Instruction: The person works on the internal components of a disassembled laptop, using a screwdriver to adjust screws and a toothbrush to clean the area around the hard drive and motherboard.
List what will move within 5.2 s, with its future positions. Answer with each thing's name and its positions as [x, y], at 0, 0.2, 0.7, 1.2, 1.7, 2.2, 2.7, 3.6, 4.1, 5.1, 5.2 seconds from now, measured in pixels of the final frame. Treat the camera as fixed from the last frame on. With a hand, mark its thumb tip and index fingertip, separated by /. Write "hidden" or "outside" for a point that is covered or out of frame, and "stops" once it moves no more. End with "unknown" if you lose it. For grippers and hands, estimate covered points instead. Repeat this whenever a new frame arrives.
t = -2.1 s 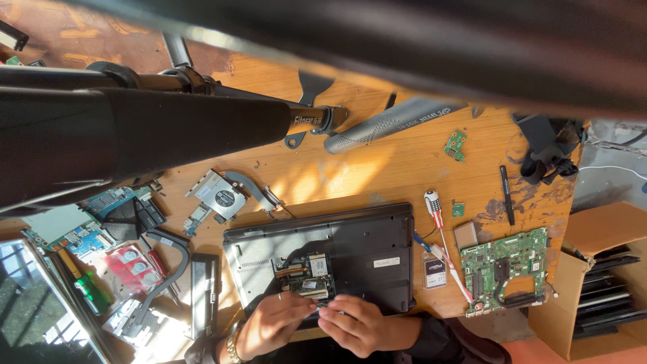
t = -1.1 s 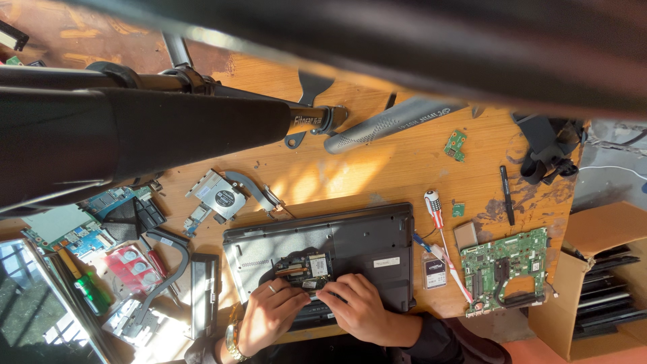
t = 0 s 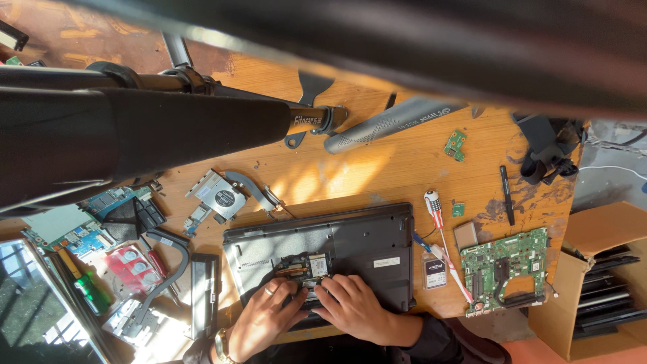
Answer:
metal tweezers: hidden hidden hidden hidden hidden hidden hidden hidden [177, 328] [315, 337] [311, 325]
left hand: [303, 318]/[305, 293] [304, 315]/[305, 291] [303, 317]/[303, 289] [303, 316]/[303, 288] [303, 316]/[303, 291] [311, 309]/[304, 294] [212, 326]/[205, 321] [184, 339]/[187, 321] [195, 344]/[197, 339] [304, 329]/[286, 328] [306, 318]/[291, 324]
right hand: [316, 313]/[318, 288] [316, 313]/[318, 288] [316, 312]/[318, 286] [317, 326]/[324, 298] [338, 307]/[339, 297] [460, 271]/[469, 264] [464, 263]/[470, 262] [462, 266]/[466, 265] [463, 268]/[467, 266] [334, 344]/[323, 342] [331, 323]/[320, 318]

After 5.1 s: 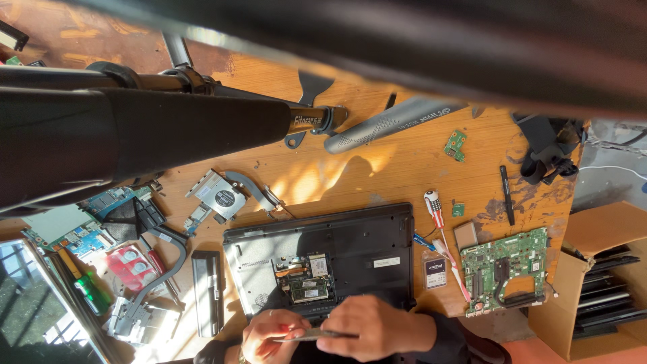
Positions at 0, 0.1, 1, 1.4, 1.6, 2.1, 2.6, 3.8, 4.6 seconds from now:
metal tweezers: [315, 335] [311, 323] [339, 275] [339, 273] [338, 273] [340, 273] [338, 277] [337, 275] [333, 280]
left hand: [304, 327]/[287, 326] [306, 316]/[291, 322] [306, 278]/[293, 272] [315, 280]/[297, 269] [316, 280]/[297, 269] [313, 281]/[299, 268] [310, 296]/[321, 279] [344, 314]/[323, 289] [344, 312]/[323, 288]
right hand: [335, 342]/[323, 340] [331, 321]/[320, 316] [357, 282]/[349, 268] [355, 281]/[347, 266] [356, 281]/[346, 267] [356, 280]/[349, 267] [353, 281]/[345, 268] [350, 284]/[344, 268] [348, 283]/[338, 271]

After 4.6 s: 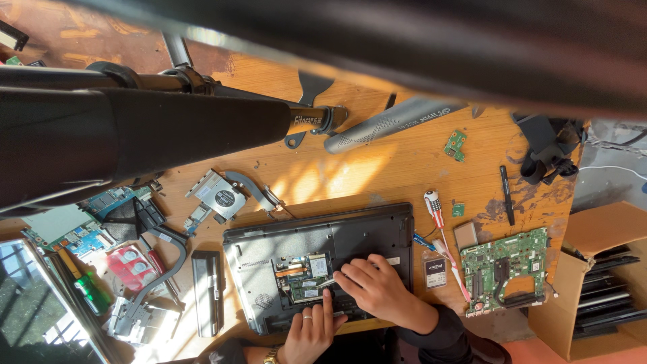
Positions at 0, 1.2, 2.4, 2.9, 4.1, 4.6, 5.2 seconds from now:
metal tweezers: [333, 281] [388, 342] [351, 310] [352, 308] stops
left hand: [344, 313]/[323, 289] [294, 285]/[290, 283] [308, 283]/[308, 265] [308, 284]/[308, 265] [322, 276]/[308, 275] stops
right hand: [348, 285]/[338, 273] [377, 351]/[368, 335] [341, 304]/[341, 296] stops

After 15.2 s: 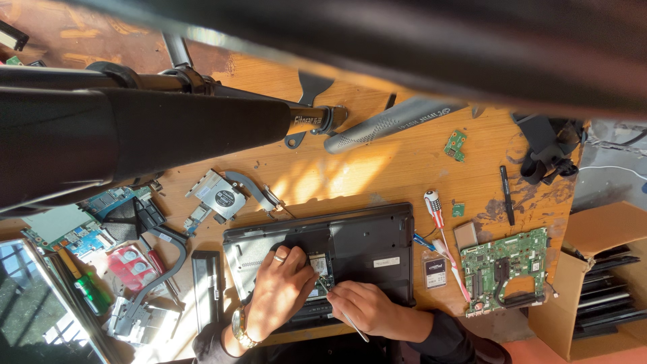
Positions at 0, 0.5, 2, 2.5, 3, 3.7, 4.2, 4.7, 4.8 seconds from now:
metal tweezers: [343, 311] [343, 311] [375, 315] [374, 315] [368, 311] [360, 314] [354, 310] stops
left hand: [315, 278]/[311, 276] [314, 279]/[311, 276] [317, 280]/[309, 276] [320, 280]/[308, 278] [264, 279]/[251, 277] [292, 285]/[282, 279] [289, 292]/[290, 285] [286, 291]/[283, 290] [285, 291]/[282, 291]
right hand: [333, 303]/[332, 294] [332, 305]/[331, 294] [362, 304]/[359, 298] [362, 304]/[361, 298] [355, 300]/[351, 293] [347, 305]/[342, 299] stops

